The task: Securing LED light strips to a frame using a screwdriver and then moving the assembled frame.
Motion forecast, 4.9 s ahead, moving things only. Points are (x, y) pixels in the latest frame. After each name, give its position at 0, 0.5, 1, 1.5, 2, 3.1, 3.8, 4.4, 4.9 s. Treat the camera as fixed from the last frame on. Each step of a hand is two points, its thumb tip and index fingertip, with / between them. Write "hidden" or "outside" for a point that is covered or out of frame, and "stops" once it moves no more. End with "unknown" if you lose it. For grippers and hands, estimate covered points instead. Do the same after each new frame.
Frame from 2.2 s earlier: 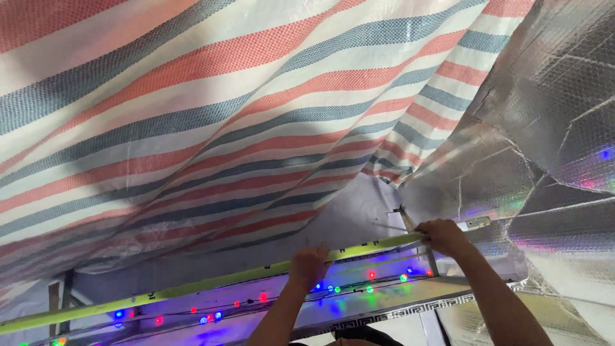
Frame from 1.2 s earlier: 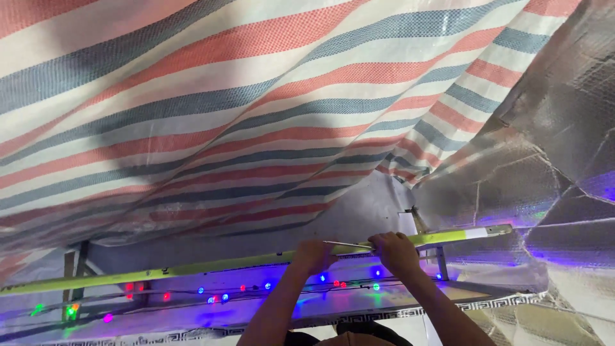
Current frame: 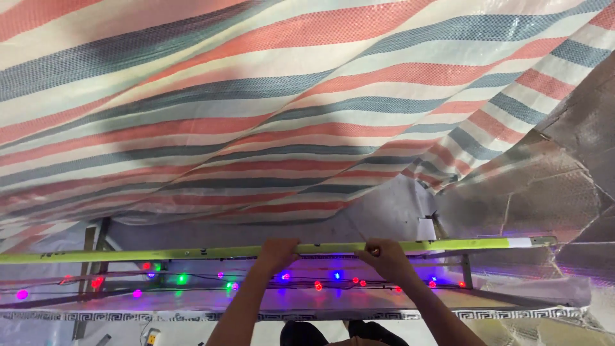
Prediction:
blue and orange screwdriver: (371, 251) (325, 244) (321, 245) (284, 247) (275, 244) (294, 240) (302, 240) hidden hidden
long yellow-edged panel: (269, 251) (267, 249) (258, 249) (250, 250) (243, 248) (252, 244) (256, 244) (273, 241) (282, 242)
left hand: (296, 257)/(297, 245) (314, 255)/(310, 250) (282, 255)/(282, 238) (272, 257)/(272, 251) (250, 257)/(254, 247) (254, 251)/(255, 242) (283, 250)/(284, 239) (286, 246)/(289, 236) (351, 245)/(349, 242)
right hand: (357, 255)/(368, 258) (331, 255)/(332, 249) (324, 251)/(325, 240) (287, 254)/(290, 246) (277, 254)/(278, 239) (304, 244)/(300, 234) (309, 243)/(310, 239) (370, 243)/(367, 237) (381, 244)/(373, 231)

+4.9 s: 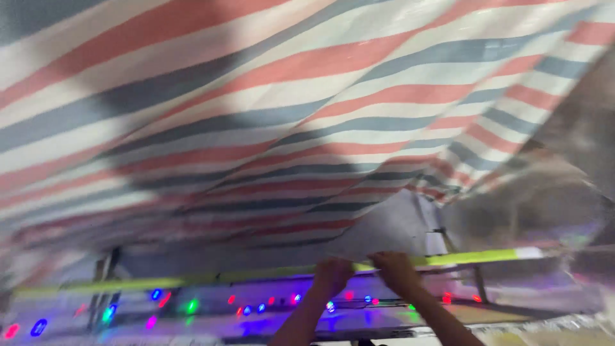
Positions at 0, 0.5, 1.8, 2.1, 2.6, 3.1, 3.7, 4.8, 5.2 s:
blue and orange screwdriver: hidden (421, 248) (451, 245) (437, 252) (450, 249) (450, 249) (344, 252) (257, 260) (247, 260)
long yellow-edged panel: (279, 273) (272, 264) (267, 264) (264, 269) (271, 266) (265, 265) (257, 263) (250, 261) (261, 259)
left hand: (349, 273)/(347, 270) (356, 262)/(351, 256) (352, 258)/(351, 257) (357, 266)/(353, 251) (347, 269)/(344, 259) (325, 269)/(321, 252) (293, 297)/(296, 267) (160, 272)/(156, 268) (107, 282)/(114, 262)
right hand: (380, 271)/(370, 258) (432, 259)/(429, 251) (458, 254)/(455, 243) (443, 262)/(439, 252) (459, 261)/(454, 249) (460, 260)/(454, 248) (355, 268)/(346, 242) (260, 268)/(263, 259) (256, 271)/(252, 251)

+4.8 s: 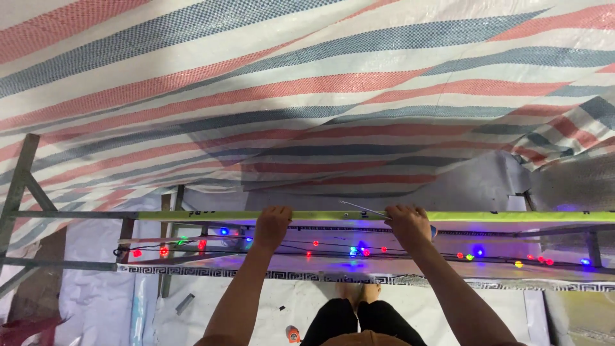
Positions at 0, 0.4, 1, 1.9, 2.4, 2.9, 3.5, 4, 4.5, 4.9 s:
blue and orange screwdriver: (382, 215) (376, 214) (295, 214) (289, 216) (292, 212) (318, 231) stops
long yellow-edged panel: (380, 215) (399, 214) (431, 210) (427, 208) (432, 212) stops
left hand: (289, 221)/(288, 217) (241, 227)/(243, 208) (260, 222)/(258, 218) (223, 234)/(211, 208) (247, 217)/(253, 219) (246, 220)/(250, 216) (244, 219)/(248, 216) (242, 221)/(243, 219) (208, 214)/(215, 218) (202, 216)/(211, 217)
right hand: (386, 224)/(390, 214) (386, 226)/(382, 206) (299, 222)/(298, 212) (292, 214)/(293, 208) (292, 219)/(291, 205) (331, 217)/(325, 215) (332, 212)/(328, 214) (330, 216)/(328, 216) (329, 213)/(329, 217) (327, 226)/(331, 213)

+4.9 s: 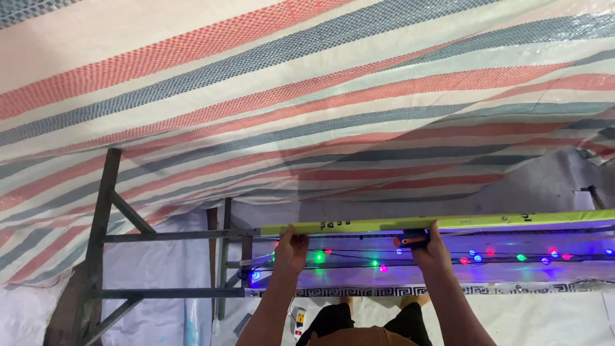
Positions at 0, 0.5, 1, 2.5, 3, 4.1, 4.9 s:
blue and orange screwdriver: (413, 240) (476, 284) (427, 289) (456, 281) (541, 297) (594, 335) (557, 323)
long yellow-edged panel: (529, 219) (510, 228) stops
right hand: (422, 235)/(426, 222) (455, 279)/(458, 260) (426, 299)/(425, 290) (457, 289)/(457, 280) (538, 302)/(540, 289) outside/(590, 323) (578, 343)/(559, 328)

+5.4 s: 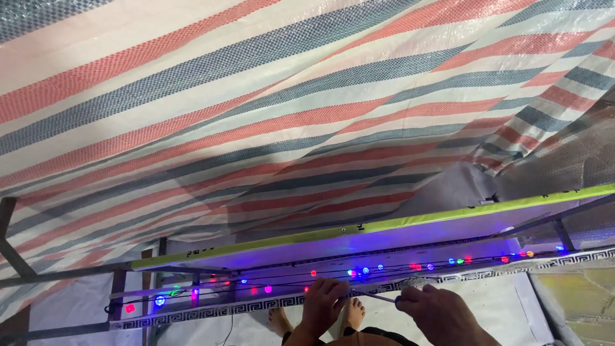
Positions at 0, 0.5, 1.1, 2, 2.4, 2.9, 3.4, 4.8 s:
blue and orange screwdriver: (398, 302) (380, 290) (380, 287) (379, 284) (380, 275) (384, 227) stops
left hand: (344, 298)/(348, 286) (346, 298)/(347, 287) (347, 296)/(348, 290) (347, 293)/(347, 288) (346, 294)/(347, 288) (342, 287)/(341, 276) (326, 254)/(323, 231) (327, 259)/(337, 231)
right hand: (415, 315)/(403, 307) (391, 304)/(379, 291) (386, 305)/(377, 286) (373, 300)/(378, 282) (369, 286)/(377, 268) (379, 229)/(392, 216) (379, 228)/(391, 214) (376, 227)/(388, 214)

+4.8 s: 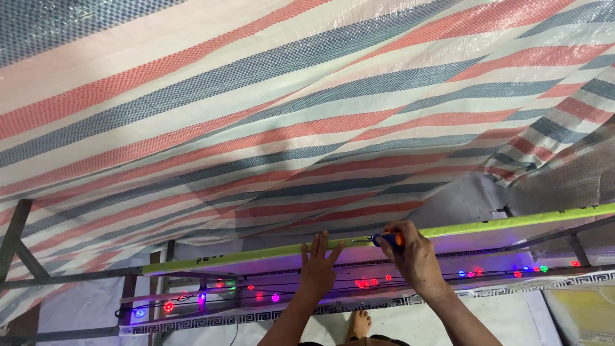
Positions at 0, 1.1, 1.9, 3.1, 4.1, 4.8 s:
blue and orange screwdriver: (386, 239) (335, 236) (314, 239) (372, 218) (397, 223) (444, 215)
right hand: (380, 242)/(392, 229) (331, 248)/(326, 232) (318, 246)/(314, 240) (373, 222)/(369, 206) (393, 235)/(390, 216) (445, 229)/(455, 211)

